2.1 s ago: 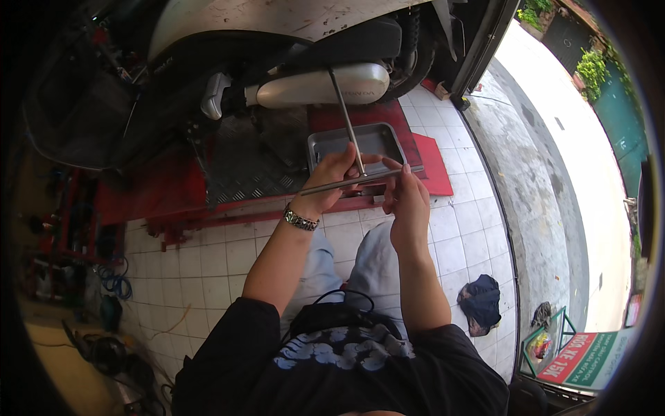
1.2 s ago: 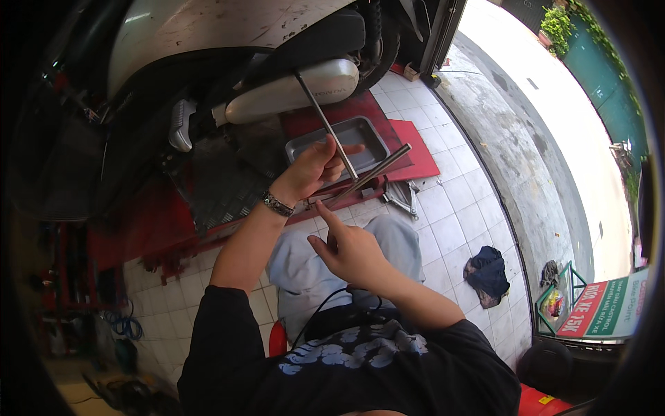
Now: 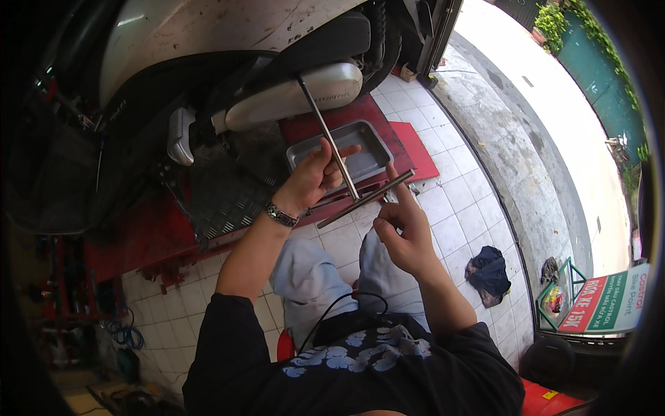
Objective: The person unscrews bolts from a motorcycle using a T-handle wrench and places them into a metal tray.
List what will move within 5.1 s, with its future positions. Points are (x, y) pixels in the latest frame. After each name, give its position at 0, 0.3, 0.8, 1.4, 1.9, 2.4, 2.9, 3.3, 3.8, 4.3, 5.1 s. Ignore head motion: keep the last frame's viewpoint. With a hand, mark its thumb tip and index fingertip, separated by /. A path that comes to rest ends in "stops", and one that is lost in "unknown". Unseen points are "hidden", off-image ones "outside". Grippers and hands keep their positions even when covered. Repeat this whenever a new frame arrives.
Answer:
steel T-handle wrench: (334, 148) (333, 148) (331, 148) (333, 149) (334, 150) (333, 151) (334, 170) (315, 219) (305, 226) (296, 232) (337, 193)
small metal bolt: hidden hidden hidden hidden hidden hidden hidden hidden (307, 75) (311, 119) (327, 151)
left hand: (321, 139)/(359, 153) (321, 137)/(358, 150) (319, 138)/(356, 148) (319, 135)/(356, 146) (319, 135)/(356, 144) (320, 137)/(355, 145) (326, 160)/(335, 189) (308, 212)/(316, 238) unknown
right hand: (383, 225)/(394, 165) (339, 268)/(329, 211) (381, 233)/(386, 167) (382, 231)/(389, 174) (360, 251)/(357, 201) (337, 244)/(334, 202) (391, 197)/(394, 190) (304, 87)/(306, 75) (298, 76)/(302, 74) (319, 127)/(318, 123) (395, 215)/(397, 201)

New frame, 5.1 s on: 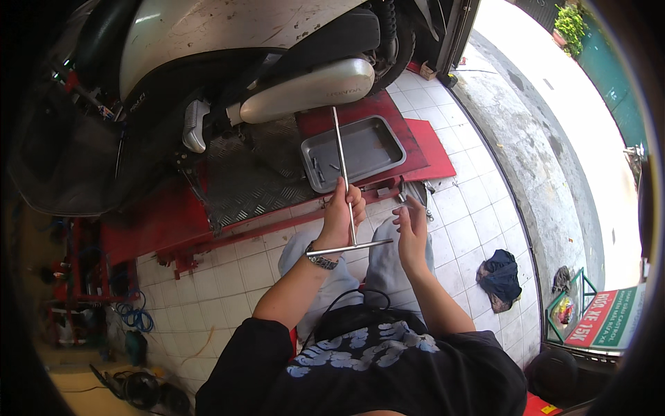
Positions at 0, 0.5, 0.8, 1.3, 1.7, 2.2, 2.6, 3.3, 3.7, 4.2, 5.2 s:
steel T-handle wrench: (346, 185) (401, 128) (400, 123) (405, 123) (403, 130) (405, 124) (401, 123) (410, 120) (404, 121) (416, 113) (412, 116)
left hand: (339, 176)/(347, 201) (390, 114)/(402, 131) (390, 113)/(403, 131) (393, 110)/(407, 129) (391, 113)/(403, 131) (396, 112)/(407, 133) (391, 111)/(404, 130) (398, 104)/(412, 125) (406, 113)/(418, 135) (412, 102)/(426, 124) (413, 112)/(426, 127)
right hand: (403, 209)/(406, 196) (431, 172)/(420, 170) (428, 170)/(417, 173) (435, 167)/(424, 170) (432, 169)/(420, 171) (434, 174)/(423, 174) (429, 170)/(418, 169) (441, 162)/(428, 162) (446, 164)/(423, 162) (447, 142)/(439, 142) (443, 149)/(460, 133)

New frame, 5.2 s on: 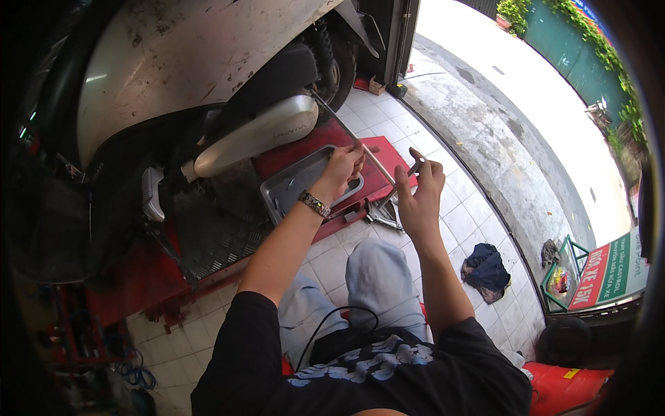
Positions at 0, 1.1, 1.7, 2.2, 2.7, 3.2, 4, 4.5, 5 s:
left hand: (361, 139)/(377, 150) (347, 132)/(369, 138) (349, 128)/(372, 134) (347, 134)/(370, 139) (342, 136)/(366, 139) (349, 130)/(372, 135) (344, 133)/(357, 141) (342, 132)/(356, 140) (361, 148)/(380, 163)
right hand: (394, 172)/(409, 152) (407, 209)/(402, 164) (396, 223)/(384, 190) (384, 233)/(366, 199) (390, 234)/(370, 197) (406, 206)/(391, 186) (388, 189)/(367, 194) (385, 190)/(362, 194) (384, 186)/(364, 188)

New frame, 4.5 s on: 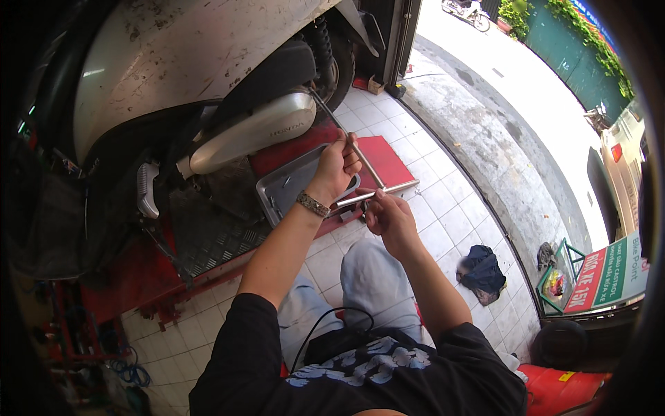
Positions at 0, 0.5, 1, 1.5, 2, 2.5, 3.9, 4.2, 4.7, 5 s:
left hand: (340, 130)/(354, 139) (359, 147)/(378, 162) (356, 136)/(378, 146) (345, 135)/(368, 142) (349, 125)/(372, 131) (361, 140)/(385, 149) (342, 136)/(368, 142) stops
right hand: (382, 189)/(359, 193) (382, 185)/(361, 187) (383, 194)/(390, 156) (382, 228)/(375, 175) (406, 193)/(386, 180) (406, 171)/(391, 179) (375, 225)/(385, 167) (365, 232)/(355, 184) (372, 227)/(364, 169) (392, 216)/(385, 176)

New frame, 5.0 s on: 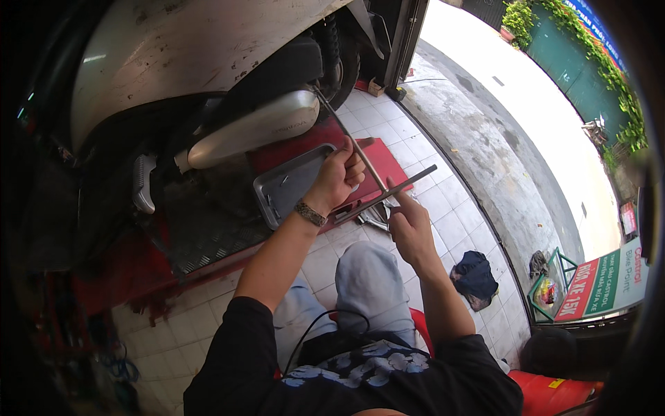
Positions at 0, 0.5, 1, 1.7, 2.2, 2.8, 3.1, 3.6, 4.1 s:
left hand: (345, 136)/(372, 144) (347, 136)/(371, 140) (336, 138)/(360, 142) (342, 132)/(365, 134) (343, 133)/(362, 139) (369, 133)/(387, 152) (360, 144)/(384, 158) (366, 141)/(387, 157) (357, 133)/(385, 153)
right hand: (393, 221)/(388, 180) (391, 223)/(382, 193) (376, 244)/(364, 194) (406, 221)/(400, 180) (345, 235)/(349, 211) (392, 204)/(382, 186) (395, 208)/(403, 181) (369, 226)/(367, 203) (366, 220)/(364, 196)

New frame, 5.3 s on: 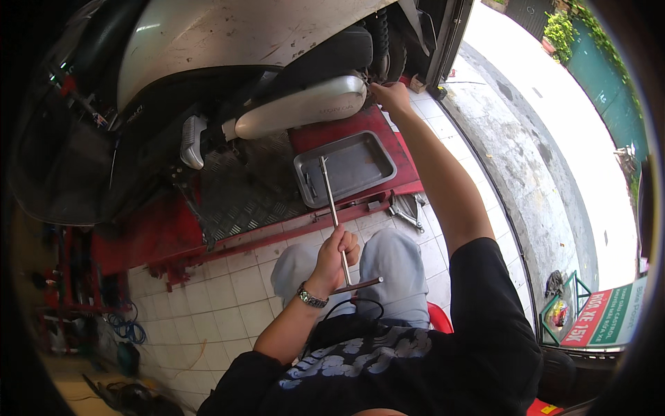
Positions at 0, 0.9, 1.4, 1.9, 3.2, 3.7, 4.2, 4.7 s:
steel T-handle wrench: (337, 227) (357, 223) (390, 164) (377, 174) (375, 166) (370, 173) (367, 175) (373, 170)
small metal bolt: (371, 84) (331, 182) stops
left hand: (339, 224)/(338, 250) (359, 216)/(359, 241) (388, 149)/(390, 173) (376, 163)/(379, 182) (373, 154)/(377, 173) (367, 168)/(381, 177) (364, 172)/(375, 182) (371, 168)/(378, 181)
right hand: (369, 91)/(374, 100) (381, 214)/(377, 202) (396, 211)/(395, 190) (389, 212)/(381, 201) (385, 199)/(375, 188) (376, 211)/(368, 198) (378, 213)/(370, 200) (387, 208)/(378, 195)

